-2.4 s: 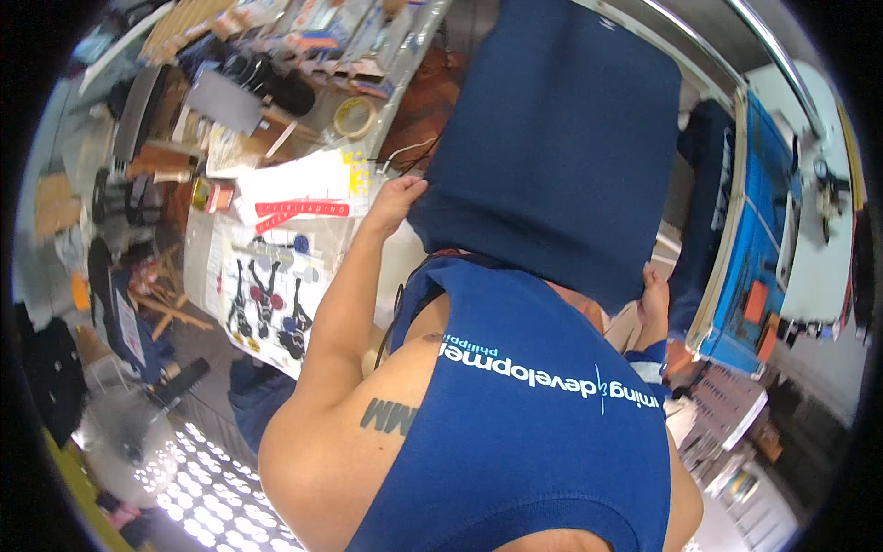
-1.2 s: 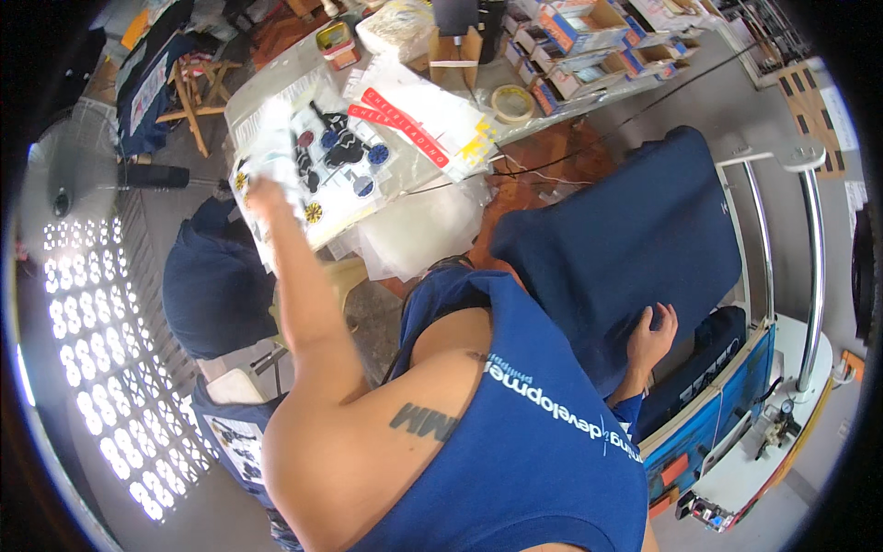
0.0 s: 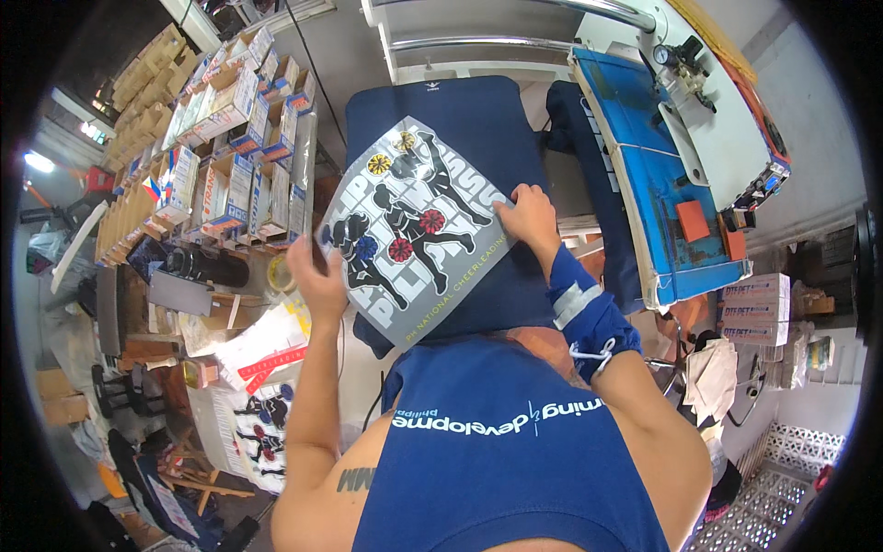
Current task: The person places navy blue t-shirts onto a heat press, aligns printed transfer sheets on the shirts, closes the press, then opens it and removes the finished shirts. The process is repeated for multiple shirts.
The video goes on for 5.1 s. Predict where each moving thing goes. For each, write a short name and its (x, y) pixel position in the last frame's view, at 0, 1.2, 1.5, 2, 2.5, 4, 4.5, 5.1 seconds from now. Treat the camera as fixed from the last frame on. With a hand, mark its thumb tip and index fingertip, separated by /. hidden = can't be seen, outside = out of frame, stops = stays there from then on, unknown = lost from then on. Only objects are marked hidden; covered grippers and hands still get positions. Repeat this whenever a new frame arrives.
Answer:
cheerleader print transfer sheet: (411, 232) (440, 172) (439, 166) (439, 168) (442, 166) (442, 172) (443, 172) (445, 179)
left hand: (348, 259)/(327, 242) (386, 240)/(376, 214) (384, 252)/(374, 229) stops
right hand: (499, 206)/(514, 197) (509, 237)/(523, 213) (511, 239)/(522, 215) (513, 239)/(523, 213) (512, 238)/(523, 211) (513, 238)/(523, 212) (517, 229)/(526, 213) (535, 123)/(517, 132)

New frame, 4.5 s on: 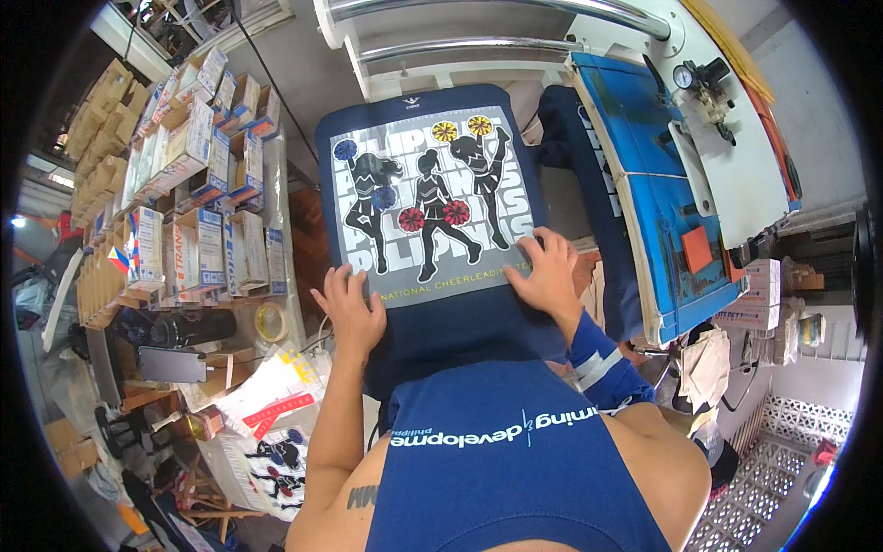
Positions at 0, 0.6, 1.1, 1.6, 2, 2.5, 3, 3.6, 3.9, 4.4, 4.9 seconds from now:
left hand: (368, 291)/(359, 274) (320, 179)/(343, 178) (289, 174)/(285, 171) (296, 179)/(289, 161) (288, 178)/(281, 160) (315, 256)/(318, 244) (382, 293)/(368, 267) (384, 293)/(371, 267) (336, 223)/(330, 217) (299, 162)/(307, 162) (297, 166)/(293, 157)
right hand: (515, 264)/(524, 245) (526, 132)/(506, 143) (532, 116)/(530, 119) (539, 116)/(539, 119) (533, 115)/(533, 117) (516, 231)/(520, 215) (507, 263)/(516, 237) (509, 260)/(518, 237) (536, 171)/(541, 171) (524, 110)/(520, 113) (531, 110)/(531, 112)

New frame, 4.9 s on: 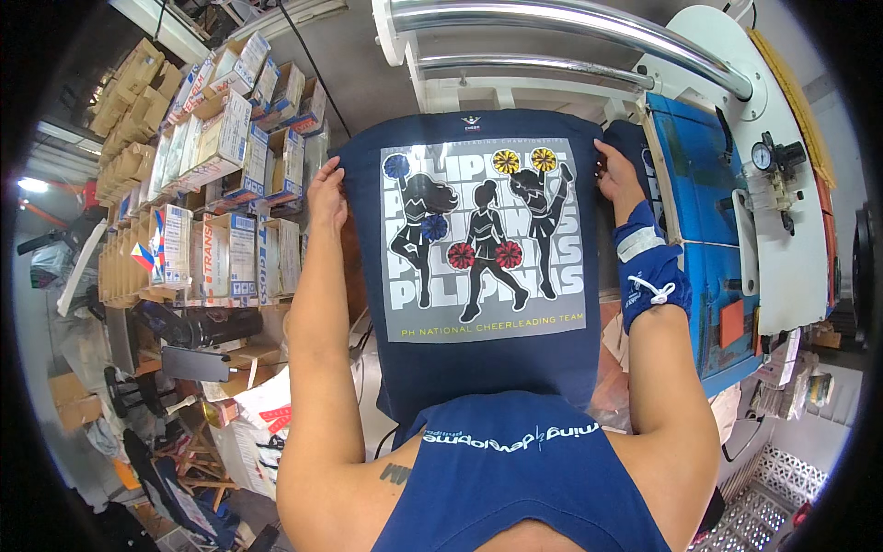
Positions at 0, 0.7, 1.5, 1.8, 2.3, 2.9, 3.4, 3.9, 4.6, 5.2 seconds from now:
navy t-shirt: (483, 262) (483, 264) (483, 264) (483, 264) (484, 271) (483, 278) (485, 280) (491, 283) (486, 287) (490, 296)
left hand: (341, 170)/(337, 159) (352, 207)/(350, 191) (406, 335)/(404, 320) (407, 335)/(405, 322) (361, 273)/(373, 273) (346, 303)/(341, 269) (344, 302)/(341, 267) (341, 289)/(336, 264) (344, 290)/(339, 265) (350, 294)/(348, 281)
right hand: (593, 142)/(592, 143) (591, 168)/(596, 161) (566, 316)/(571, 303) (566, 315)/(571, 303) (595, 260)/(582, 265) (616, 272)/(620, 251) (617, 269)/(625, 257) (614, 264)/(616, 257) (615, 254)/(606, 253) (611, 269)/(614, 267)

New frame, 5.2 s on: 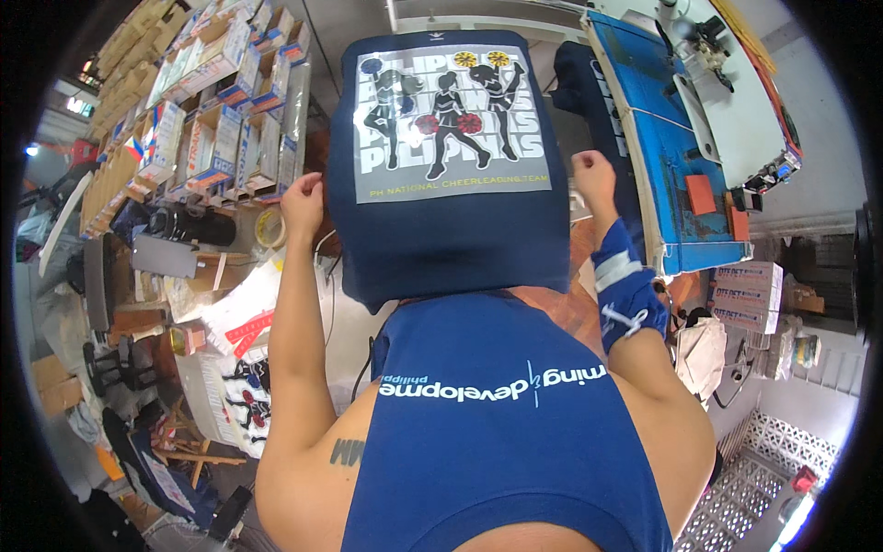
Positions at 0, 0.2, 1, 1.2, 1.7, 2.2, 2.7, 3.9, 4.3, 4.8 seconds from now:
blue and white heat press head: (693, 131) (693, 131) (693, 131) (693, 131) (688, 127) (649, 124) (531, 118) (467, 111) stops
left hand: (323, 183)/(321, 173) (342, 191)/(340, 183) (367, 206)/(366, 195) (367, 205)/(366, 194) (367, 206)/(366, 195) (369, 204)/(368, 192) (347, 196)/(345, 183) (511, 365)/(523, 332) (663, 330)/(661, 334) (582, 242)/(582, 243)
right hand: (573, 158)/(575, 159) (549, 194)/(557, 180) (537, 206)/(544, 191) (539, 204)/(546, 189) (732, 194)/(745, 199) (694, 179)/(707, 186) (551, 178)/(666, 127) (494, 232)/(512, 178) (641, 282)/(638, 271) (686, 280)/(681, 277)

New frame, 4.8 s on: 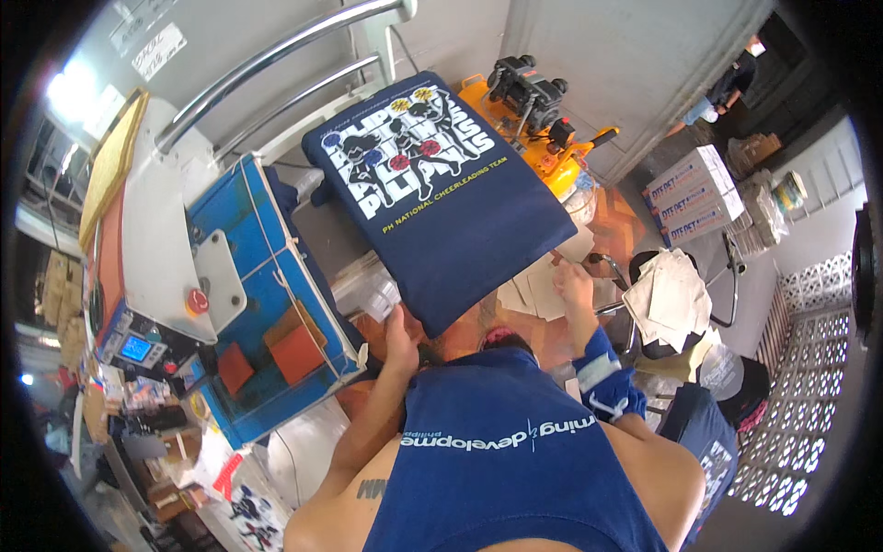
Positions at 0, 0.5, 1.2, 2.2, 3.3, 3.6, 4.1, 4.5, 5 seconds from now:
navy t-shirt: (439, 193) (439, 182) outside (685, 480) (685, 529) stops
cheerleader print transfer sheet: outside outside outside outside outside outside outside outside (437, 483)
left hand: (402, 311)/(411, 307) (377, 321)/(378, 311) outside (711, 408)/(714, 405) (582, 536)/(584, 546) (582, 536)/(585, 547) (570, 542)/(583, 549) (571, 533)/(581, 547) (613, 549)/(628, 546)
right hand: (560, 264)/(556, 262) (570, 145)/(562, 135) outside (580, 540)/(579, 542) (576, 548)/(578, 546) outside outside outside (387, 450)/(381, 448)

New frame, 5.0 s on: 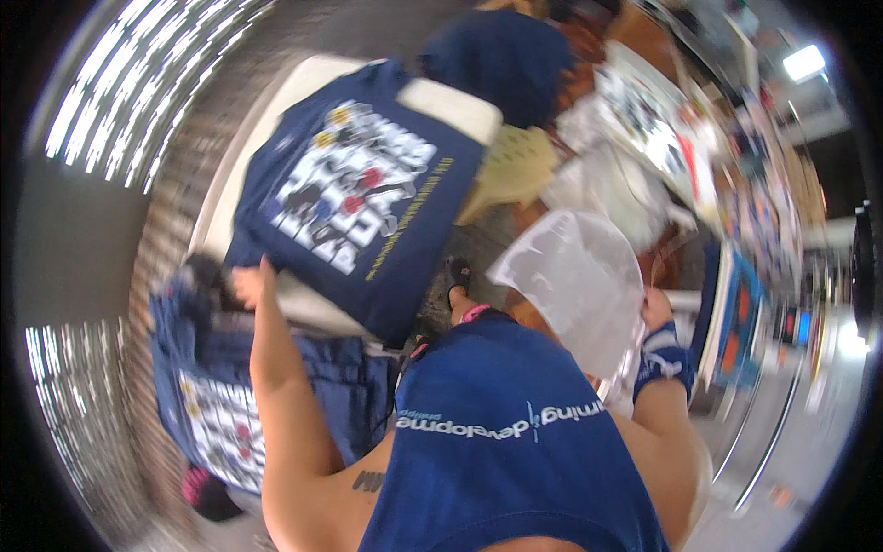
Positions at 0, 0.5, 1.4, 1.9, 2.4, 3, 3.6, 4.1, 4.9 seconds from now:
navy t-shirt: (359, 200) (343, 196) (476, 165) (593, 261) (654, 396) (635, 471) (648, 457) (709, 477) (659, 446)
cheerleader print transfer sheet: (579, 283) (626, 253) hidden hidden hidden hidden hidden hidden hidden
left hand: (261, 261)/(238, 272) (283, 248)/(278, 251) (522, 186)/(521, 182) (585, 213)/(596, 194) (687, 355)/(689, 360) (649, 447)/(659, 443) (676, 418)/(683, 421) (775, 397)/(776, 391) (719, 423)/(731, 419)
right hand: (638, 299)/(638, 294) (629, 315)/(626, 332) (603, 177)/(583, 183) (623, 263)/(619, 262) (684, 428)/(710, 417) (668, 514)/(678, 508) (644, 523)/(652, 520) outside (690, 483)/(690, 493)

